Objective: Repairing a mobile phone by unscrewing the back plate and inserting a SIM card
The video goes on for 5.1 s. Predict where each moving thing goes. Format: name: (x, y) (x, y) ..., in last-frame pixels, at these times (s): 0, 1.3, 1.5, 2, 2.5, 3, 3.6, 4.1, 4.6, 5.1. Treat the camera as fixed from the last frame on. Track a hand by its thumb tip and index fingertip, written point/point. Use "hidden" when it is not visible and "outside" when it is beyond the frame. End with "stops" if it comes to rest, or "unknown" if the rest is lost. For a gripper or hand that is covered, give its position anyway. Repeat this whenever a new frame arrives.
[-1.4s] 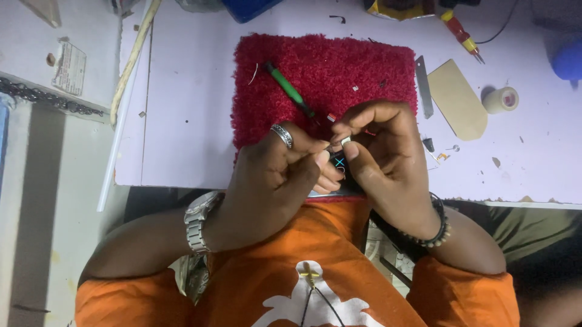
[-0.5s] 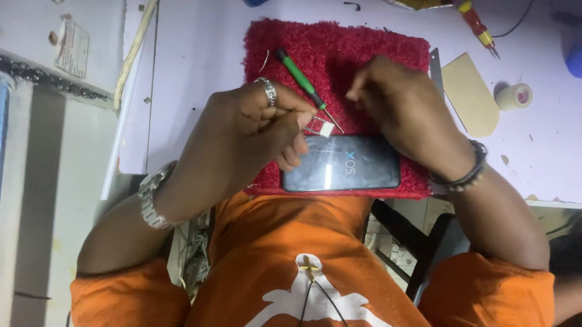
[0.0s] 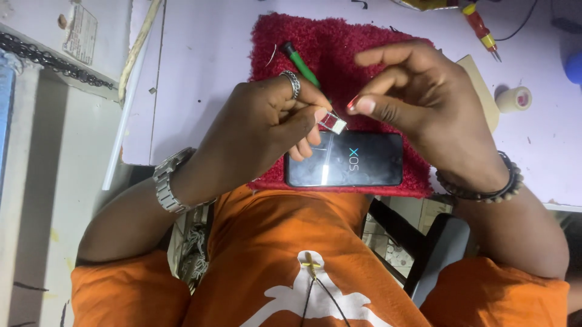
black smartphone: (344, 159) (344, 159) (344, 159) (344, 159) (344, 159) (357, 160) (403, 149) (426, 137) (398, 112) (360, 103)
SIM tray with white card: (332, 122) (330, 131) (330, 131) (330, 122) (313, 100) (311, 93) (334, 110) (348, 122) (348, 111) (329, 89)
small red SIM card: (353, 104) hidden hidden (327, 120) (308, 99) (307, 92) (328, 108) (343, 120) (342, 111) (324, 91)
left hand: (322, 112)/(327, 117) (326, 115)/(325, 128) (324, 113)/(326, 127) (321, 111)/(324, 120) (301, 91)/(303, 99) (296, 87)/(300, 92) (324, 100)/(323, 102) (339, 114)/(337, 114) (333, 106)/(332, 107) (310, 88)/(311, 90)
right hand: (359, 101)/(357, 65) (333, 127)/(325, 107) (331, 125)/(324, 107) (343, 109)/(336, 87) (317, 201)/(334, 150) (303, 200)/(286, 183) (361, 209)/(398, 193) (412, 177)/(475, 129) (397, 161)/(407, 96) (349, 163)/(383, 89)

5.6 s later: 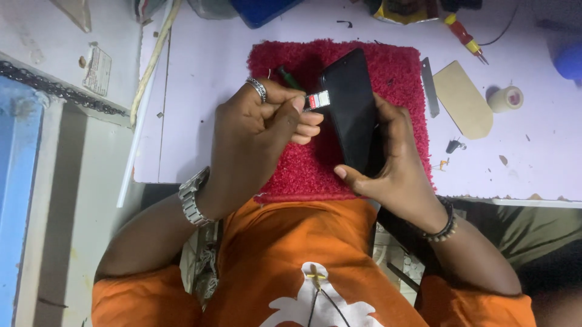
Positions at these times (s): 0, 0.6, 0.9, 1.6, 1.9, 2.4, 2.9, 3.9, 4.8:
black smartphone: (353, 113) (358, 113) (361, 112) (352, 144) (333, 141) (346, 138) (352, 141) stops
left hand: (300, 100)/(305, 100) (302, 101)/(307, 100) (309, 103)/(313, 100) (327, 153)/(350, 81) (297, 103)/(313, 79) (305, 107)/(322, 70) (315, 110)/(334, 74) (315, 111)/(336, 78) (315, 113)/(335, 81)
right hand: (339, 169)/(375, 96) (337, 167)/(386, 96) (335, 163)/(395, 96) (329, 201)/(372, 119) (352, 170)/(354, 128) (387, 141)/(315, 148) (385, 146)/(320, 150) stops

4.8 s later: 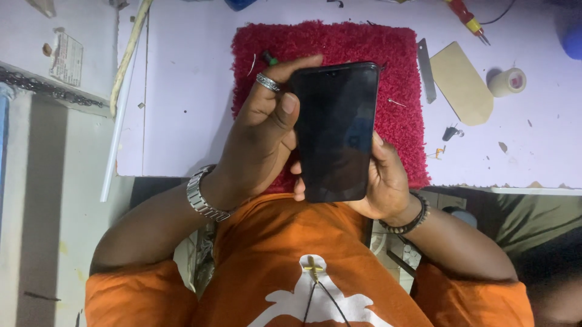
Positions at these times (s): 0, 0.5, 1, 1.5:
black smartphone: (335, 132) (397, 100) (373, 102) (361, 109)
left hand: (292, 98)/(319, 63) (307, 112)/(302, 60) (304, 150)/(306, 89) (299, 143)/(313, 93)
right hand: (376, 136)/(305, 141) (437, 112)/(356, 104) (430, 89)/(387, 90) (385, 115)/(384, 87)

